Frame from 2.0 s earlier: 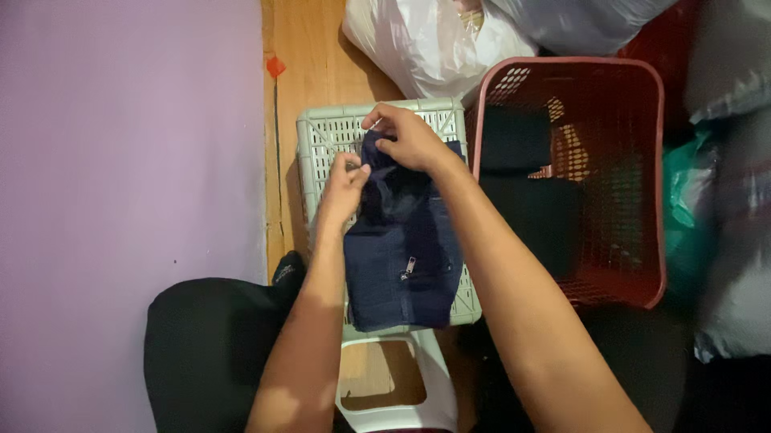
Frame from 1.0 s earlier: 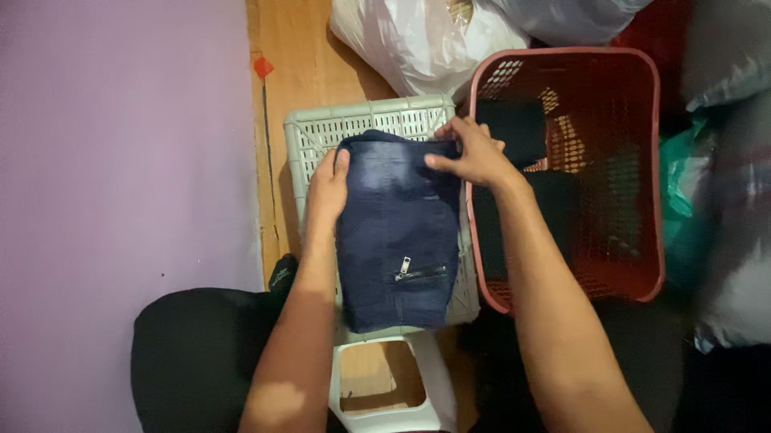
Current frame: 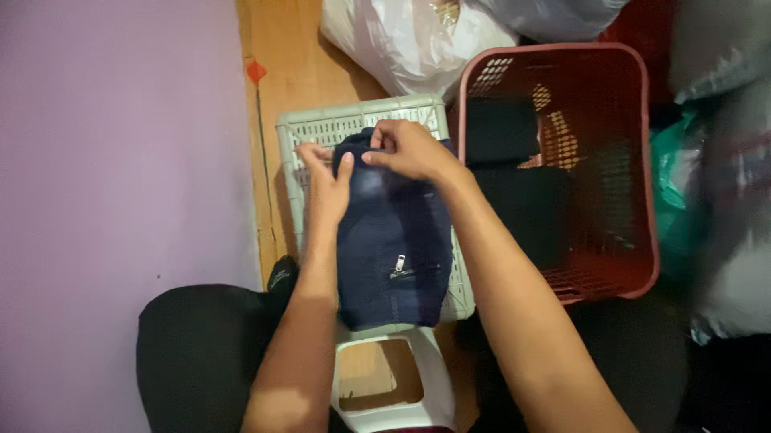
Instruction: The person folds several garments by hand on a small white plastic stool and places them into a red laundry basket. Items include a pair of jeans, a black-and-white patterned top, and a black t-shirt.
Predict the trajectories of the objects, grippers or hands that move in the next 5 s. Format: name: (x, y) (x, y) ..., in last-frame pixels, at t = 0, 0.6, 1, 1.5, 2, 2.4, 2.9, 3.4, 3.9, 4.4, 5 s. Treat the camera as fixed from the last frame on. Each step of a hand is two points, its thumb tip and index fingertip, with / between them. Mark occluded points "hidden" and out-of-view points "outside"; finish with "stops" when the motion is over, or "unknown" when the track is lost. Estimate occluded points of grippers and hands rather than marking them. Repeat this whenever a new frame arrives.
dark blue jeans: (394, 231) (395, 233) (394, 233) (392, 232) (383, 228) (384, 227) (386, 226) (387, 225) (386, 212) (389, 202) (394, 208)
left hand: (350, 154)/(325, 145) (358, 163)/(358, 162) (365, 161)/(360, 155) (377, 166)/(370, 144) (340, 167)/(325, 145) (344, 152)/(331, 142) (368, 187)/(368, 163) (379, 196)/(376, 156) (364, 222)/(378, 200) (374, 231)/(384, 202) (369, 195)/(373, 188)
right hand: (367, 162)/(377, 149) (368, 145)/(371, 136) (429, 171)/(438, 152) (433, 181)/(445, 167) (413, 156)/(425, 139) (428, 136)/(437, 124) (397, 203)/(407, 169) (394, 206)/(409, 168) (396, 289)/(392, 259) (391, 283)/(372, 258) (417, 226)/(387, 202)

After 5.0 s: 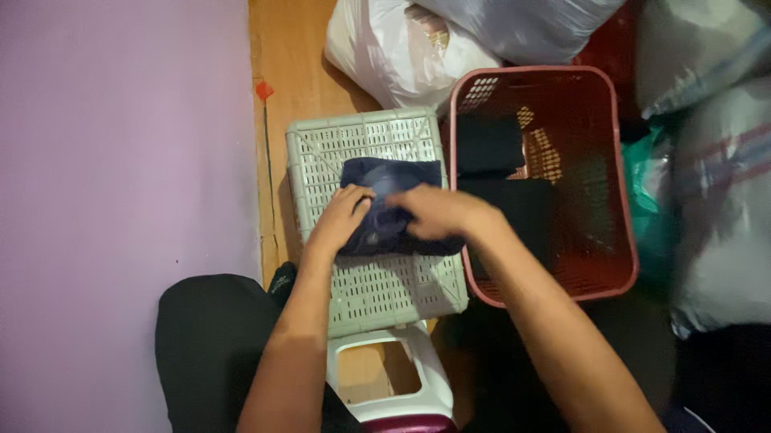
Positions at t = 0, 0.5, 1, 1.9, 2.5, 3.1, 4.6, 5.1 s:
dark blue jeans: (392, 213) (389, 214) (386, 208) (425, 201) (490, 156) (476, 150) (500, 148) (500, 148)
left hand: (368, 202)/(372, 197) (372, 192)/(357, 175) (355, 191)/(330, 175) (398, 184)/(380, 164) (454, 145)/(456, 131) (457, 166)/(459, 138) (594, 364)/(598, 349) outside
right hand: (414, 228)/(385, 206) (393, 185)/(380, 162) (417, 200)/(428, 168) (457, 200)/(472, 189) (511, 151)/(524, 136) (476, 171)/(484, 144) (615, 371)/(633, 353) outside

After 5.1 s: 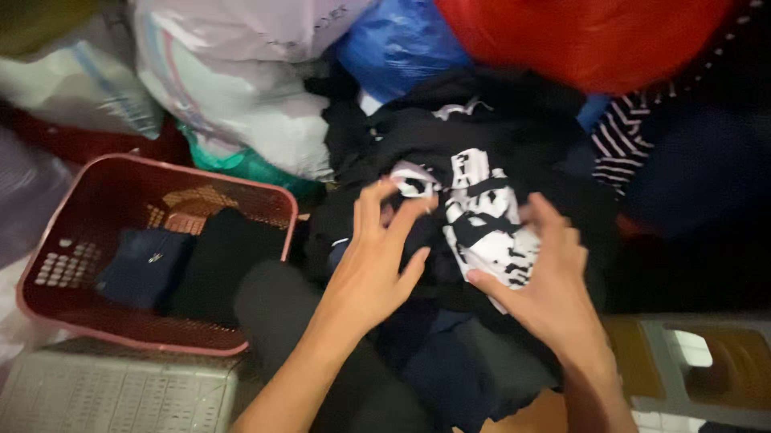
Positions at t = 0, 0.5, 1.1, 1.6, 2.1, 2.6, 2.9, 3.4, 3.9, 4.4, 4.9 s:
black-and-white patterned garment: (476, 223) (459, 222) (375, 217) (427, 238) (413, 245) (363, 211) (350, 220) (327, 217) (288, 226) (135, 255) (43, 370)
left hand: (427, 252)/(430, 196) (413, 202)/(412, 164) (330, 207)/(326, 165) (389, 239)/(391, 175) (384, 210)/(382, 183) (309, 198)/(283, 139) (275, 221)/(300, 156) (241, 192)/(233, 150) (219, 254)/(220, 219) (222, 251)/(178, 220) (17, 385)/outside
right hand: (474, 272)/(534, 199) (476, 253)/(480, 225) (405, 236)/(417, 208) (473, 296)/(511, 280) (464, 258)/(513, 152) (415, 173)/(445, 121) (373, 142)/(399, 119) (378, 240)/(369, 129) (349, 182)/(350, 172) (165, 278)/(121, 191) (258, 322)/(203, 302)

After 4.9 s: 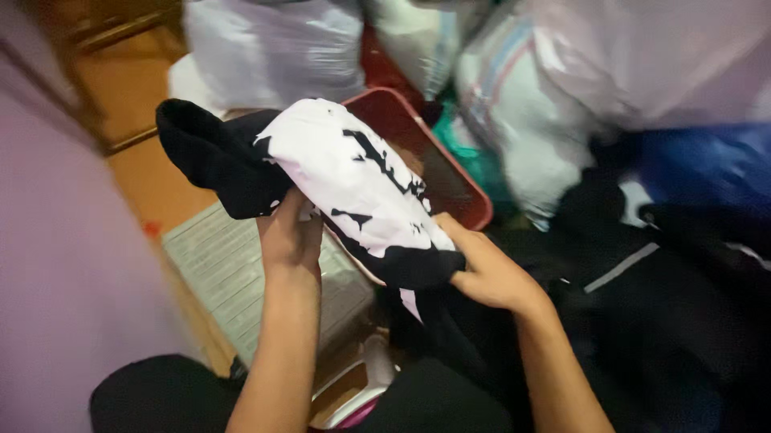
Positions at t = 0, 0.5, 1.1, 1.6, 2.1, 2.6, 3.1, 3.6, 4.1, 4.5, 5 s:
black-and-white patterned garment: (337, 192) (221, 192) (265, 251) (245, 260) (251, 260) (259, 261) (261, 255) (266, 254) (290, 267) (254, 237) (199, 165)
left hand: (303, 187)/(275, 157) (218, 237)/(170, 214) (278, 279)/(251, 253) (273, 286)/(261, 270) (280, 287)/(274, 270) (262, 281)/(225, 250) (191, 285)/(209, 272) (186, 290)/(171, 291) (275, 292)/(263, 288) (221, 263)/(215, 257) (103, 188)/(87, 156)
right hand: (441, 272)/(418, 228) (295, 162)/(292, 138) (317, 257)/(294, 239) (307, 277)/(272, 244) (285, 268)/(278, 257) (287, 297)/(279, 286) (336, 211)/(328, 200) (349, 228)/(321, 208) (355, 255)/(351, 232) (324, 238)/(310, 204) (290, 113)/(271, 96)

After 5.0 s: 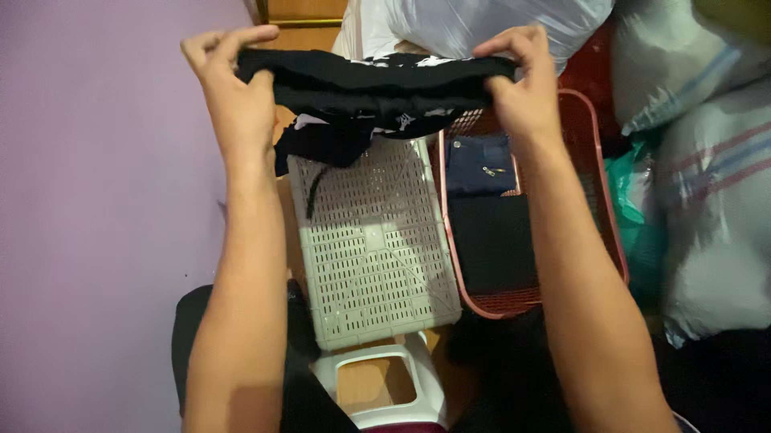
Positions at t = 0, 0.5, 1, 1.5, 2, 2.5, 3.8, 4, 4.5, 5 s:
black-and-white patterned garment: (367, 99) (382, 118) (367, 162) (361, 180) (368, 183) (364, 181) (385, 176) (392, 189) (395, 205) (404, 208)
left hand: (269, 78)/(274, 38) (287, 82)/(284, 65) (288, 177)/(289, 158) (301, 192)/(319, 192) (362, 222)/(309, 168) (338, 214)/(308, 174) (400, 241)/(394, 191) (374, 201)/(381, 190) (359, 190)/(371, 156) (364, 214)/(351, 173)
right hand: (486, 86)/(481, 58) (494, 88)/(496, 90) (452, 212)/(445, 187) (426, 257)/(403, 240) (397, 280)/(378, 255) (388, 277)/(382, 246) (405, 247)/(407, 200) (419, 234)/(422, 203) (432, 265)/(435, 250) (476, 253)/(486, 242)

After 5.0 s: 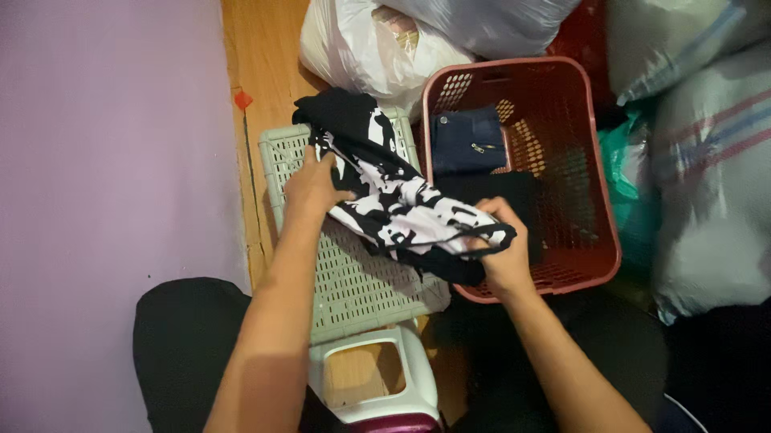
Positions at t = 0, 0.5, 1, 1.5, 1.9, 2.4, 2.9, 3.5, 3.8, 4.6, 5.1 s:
black-and-white patterned garment: (388, 190) (372, 197) (368, 199) (374, 192) (374, 192) (373, 188) (396, 151) (355, 221) (360, 217) (363, 206) (358, 213)
left hand: (348, 197)/(331, 154) (340, 196)/(359, 163) (367, 156)/(377, 164) (375, 199)/(363, 185) (360, 192)/(355, 185) (361, 181)/(355, 174) (301, 109)/(284, 87) (317, 185)/(308, 184) (334, 163)/(329, 154) (324, 164)/(316, 153) (328, 190)/(311, 176)
right hand: (464, 236)/(475, 224) (416, 274)/(432, 251) (400, 295)/(413, 266) (406, 291)/(416, 259) (406, 292)/(414, 263) (414, 281)/(425, 250) (479, 219)/(471, 197) (359, 341)/(350, 334) (362, 334)/(348, 324) (376, 319)/(362, 306) (387, 349)/(348, 313)

